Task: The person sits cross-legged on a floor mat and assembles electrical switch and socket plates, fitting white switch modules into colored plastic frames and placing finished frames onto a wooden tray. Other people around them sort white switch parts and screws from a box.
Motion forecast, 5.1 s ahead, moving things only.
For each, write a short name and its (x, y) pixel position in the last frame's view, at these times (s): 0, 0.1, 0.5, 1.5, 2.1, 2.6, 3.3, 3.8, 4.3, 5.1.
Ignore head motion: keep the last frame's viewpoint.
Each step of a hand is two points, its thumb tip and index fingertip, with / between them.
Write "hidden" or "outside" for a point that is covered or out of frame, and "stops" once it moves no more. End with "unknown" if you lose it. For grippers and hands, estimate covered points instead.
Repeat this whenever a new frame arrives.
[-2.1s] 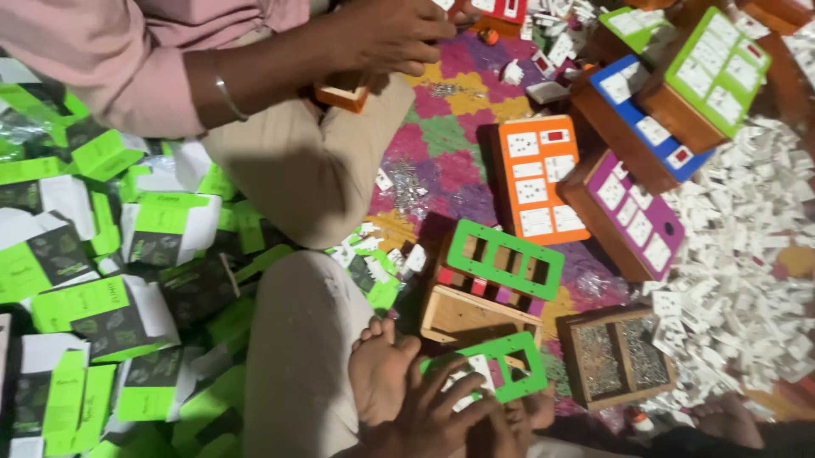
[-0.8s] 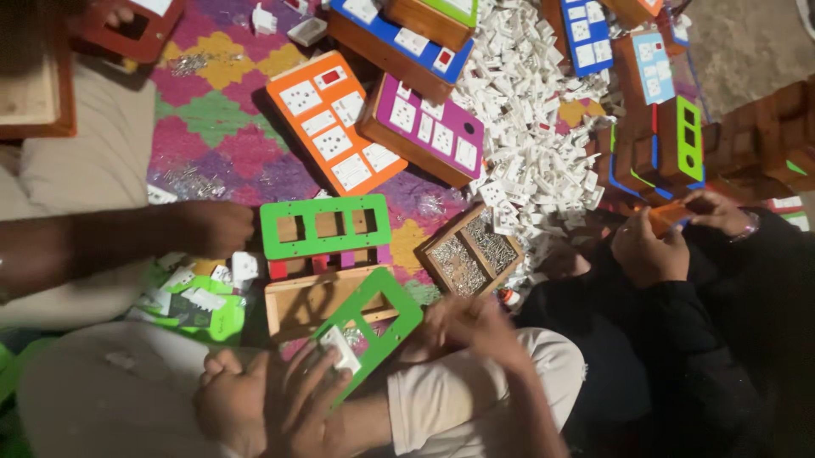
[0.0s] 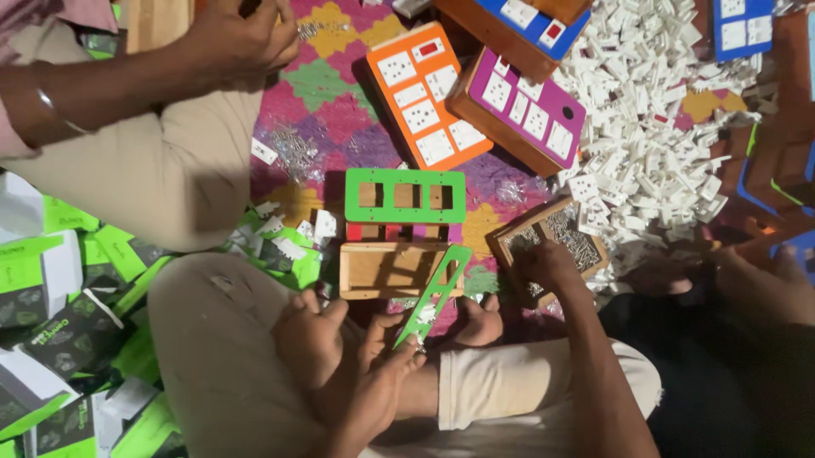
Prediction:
green three-slot faceplate: (430, 300) (434, 296) (436, 295) (433, 306) (442, 307) (438, 295) (434, 304) (442, 306) (468, 282) (450, 280)
left hand: (413, 339)/(406, 322) (412, 338)/(407, 318) (418, 338)/(412, 316) (425, 342)/(422, 319) (434, 342)/(430, 321) (428, 339)/(423, 314) (428, 342)/(424, 319) (434, 343)/(427, 317) (371, 298)/(364, 302) (365, 291)/(352, 295)
right hand: (516, 261)/(526, 263) (524, 255)/(533, 261) (467, 320)/(462, 316) (430, 324)/(435, 322) (439, 319)/(442, 316) (435, 319)/(437, 309) (431, 325)/(436, 316) (449, 316)/(447, 314) (459, 287)/(460, 276) (461, 289)/(460, 278)

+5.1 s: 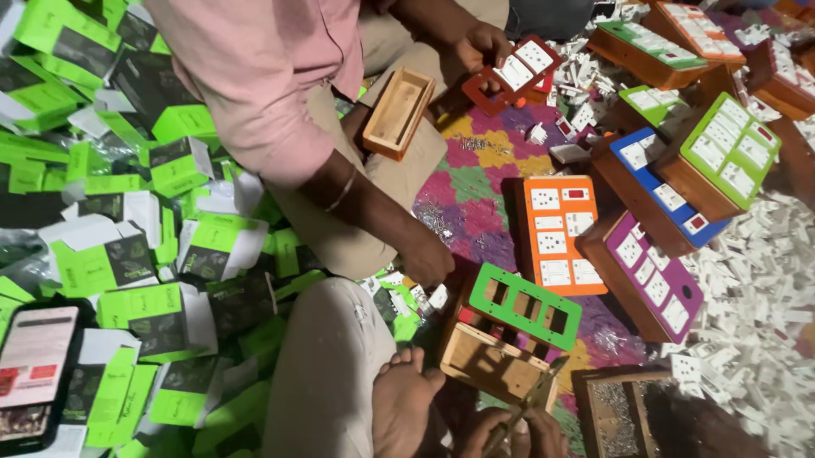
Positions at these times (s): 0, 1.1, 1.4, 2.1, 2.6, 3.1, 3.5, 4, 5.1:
green three-slot faceplate: (525, 405) (550, 407) (524, 412) (523, 432) outside outside outside (501, 450) outside
white switch module: hidden hidden hidden hidden hidden hidden (735, 411) (511, 454) outside
left hand: (438, 376)/(424, 373) (447, 374)/(435, 366) (500, 457)/(509, 446) outside/(497, 437) outside outside/(483, 420) outside/(504, 443) outside/(511, 427) outside
right hand: (519, 418)/(523, 406) (549, 435)/(552, 420) outside/(524, 443) outside/(519, 438) (671, 428)/(686, 417) (681, 373)/(712, 368) (714, 431)/(710, 431) outside (645, 403)/(644, 404)

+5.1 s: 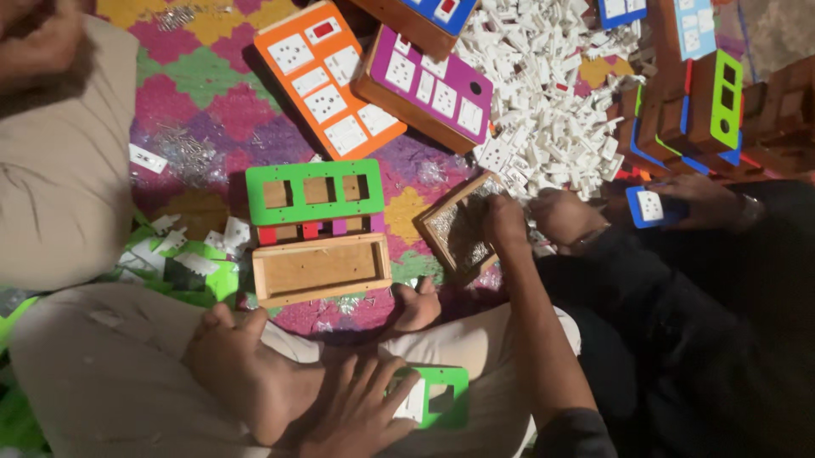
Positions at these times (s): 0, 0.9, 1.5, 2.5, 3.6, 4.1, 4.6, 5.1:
green three-slot faceplate: (405, 397) (390, 399) (392, 391) (396, 388) (356, 325) (357, 325) (351, 322) (348, 324)
white switch module: (415, 398) (398, 399) (403, 389) (406, 388) (357, 320) (359, 320) (352, 315) (348, 317)
left hand: (409, 429)/(409, 375) (389, 430)/(401, 375) (395, 413)/(396, 367) (385, 427)/(405, 367) (342, 349)/(369, 320) (346, 349)/(370, 322) (335, 343)/(369, 329) (329, 345)/(370, 321)
right hand: (485, 201)/(486, 202) (438, 346)/(436, 339) (415, 379)/(411, 368) (465, 281)/(466, 271) (382, 312)/(386, 306) (379, 312)/(378, 309) (381, 330)/(377, 314) (402, 305)/(390, 278)

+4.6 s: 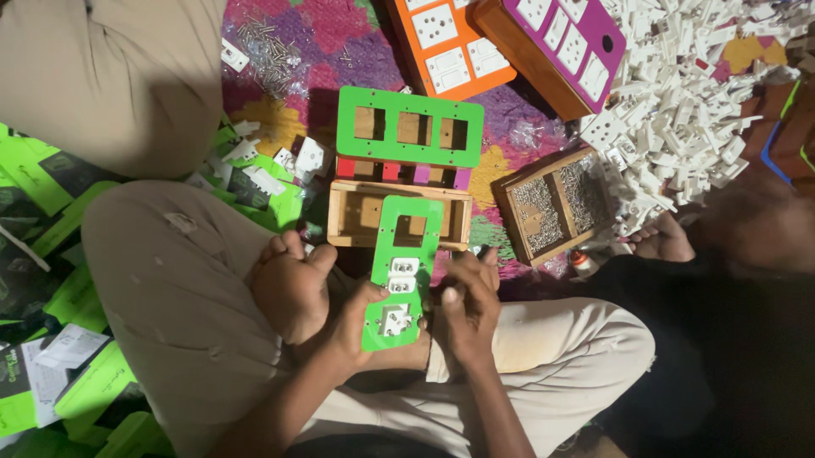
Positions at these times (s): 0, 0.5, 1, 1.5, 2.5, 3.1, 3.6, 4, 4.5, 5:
green three-slot faceplate: (402, 274) (403, 275) (430, 307) (430, 310) (433, 315) (437, 314) (432, 309) (443, 297) (424, 283) (432, 292)
white switch module: (405, 266) (404, 269) (431, 303) (438, 313) (442, 317) (446, 311) (441, 307) (445, 295) (433, 279) (440, 291)
left hand: (383, 290)/(418, 284) (381, 293)/(424, 277) (417, 342)/(422, 289) (430, 340)/(439, 291) (431, 343)/(435, 295) (431, 359)/(436, 294) (419, 360)/(449, 326) (419, 338)/(439, 300) (397, 313)/(405, 274) (403, 324)/(423, 278)
right hand: (442, 291)/(436, 273) (467, 270)/(455, 238) (559, 207)/(559, 197) (583, 195)/(586, 190) (463, 361)/(458, 346) (456, 348)/(456, 340) (451, 366)/(450, 349) (527, 216)/(525, 206) (528, 218)/(529, 211) (494, 253)/(491, 244)

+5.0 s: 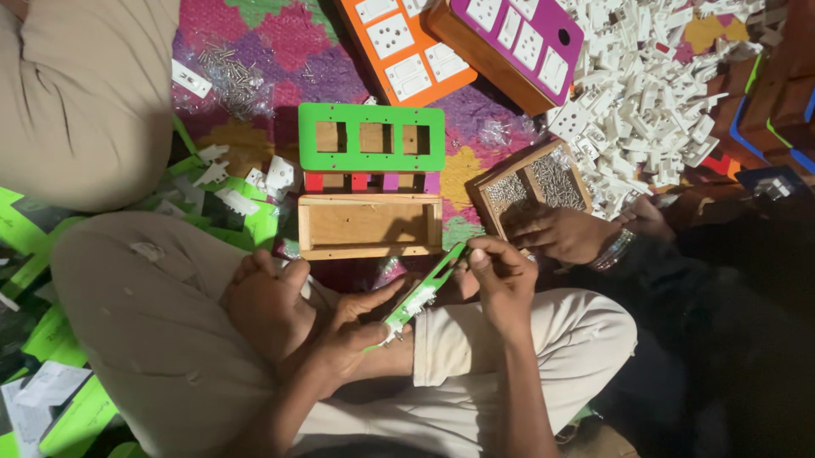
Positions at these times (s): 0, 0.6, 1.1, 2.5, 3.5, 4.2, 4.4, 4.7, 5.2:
left hand: (388, 331)/(407, 282) (386, 326)/(401, 283) (389, 324)/(405, 280) (395, 329)/(416, 284) (402, 334)/(425, 288) (400, 327)/(419, 285) (388, 321)/(406, 284) (389, 314)/(403, 275) (397, 318)/(408, 278)
right hand: (474, 252)/(470, 243) (523, 247)/(510, 248) (638, 306)/(638, 298) (474, 252)/(463, 251) (475, 259)/(469, 254) (475, 258)/(467, 251) (496, 252)/(485, 244) (512, 274)/(507, 262) (418, 285)/(426, 281)

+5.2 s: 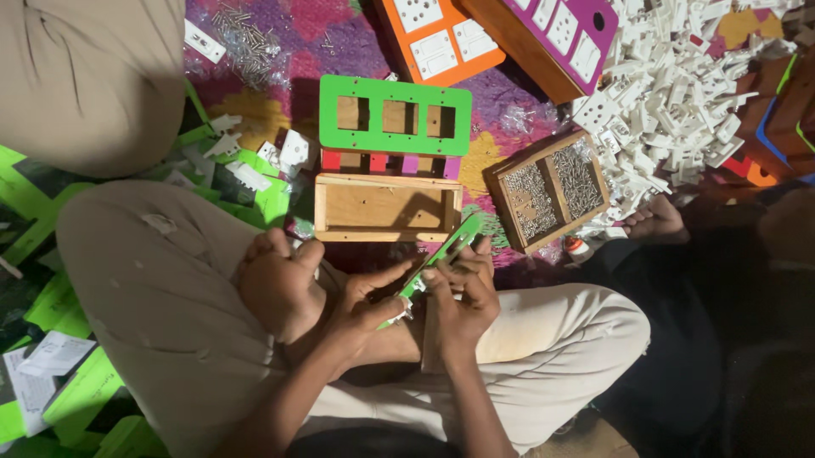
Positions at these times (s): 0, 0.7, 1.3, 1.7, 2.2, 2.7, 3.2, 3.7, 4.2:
right hand: (429, 272)/(438, 267) (429, 274)/(434, 263) (433, 271)/(438, 258) (439, 274)/(442, 264) (440, 274)/(443, 262) (447, 272)/(451, 266) (439, 278)/(445, 266) (441, 284)/(447, 275) (443, 285)/(448, 278)

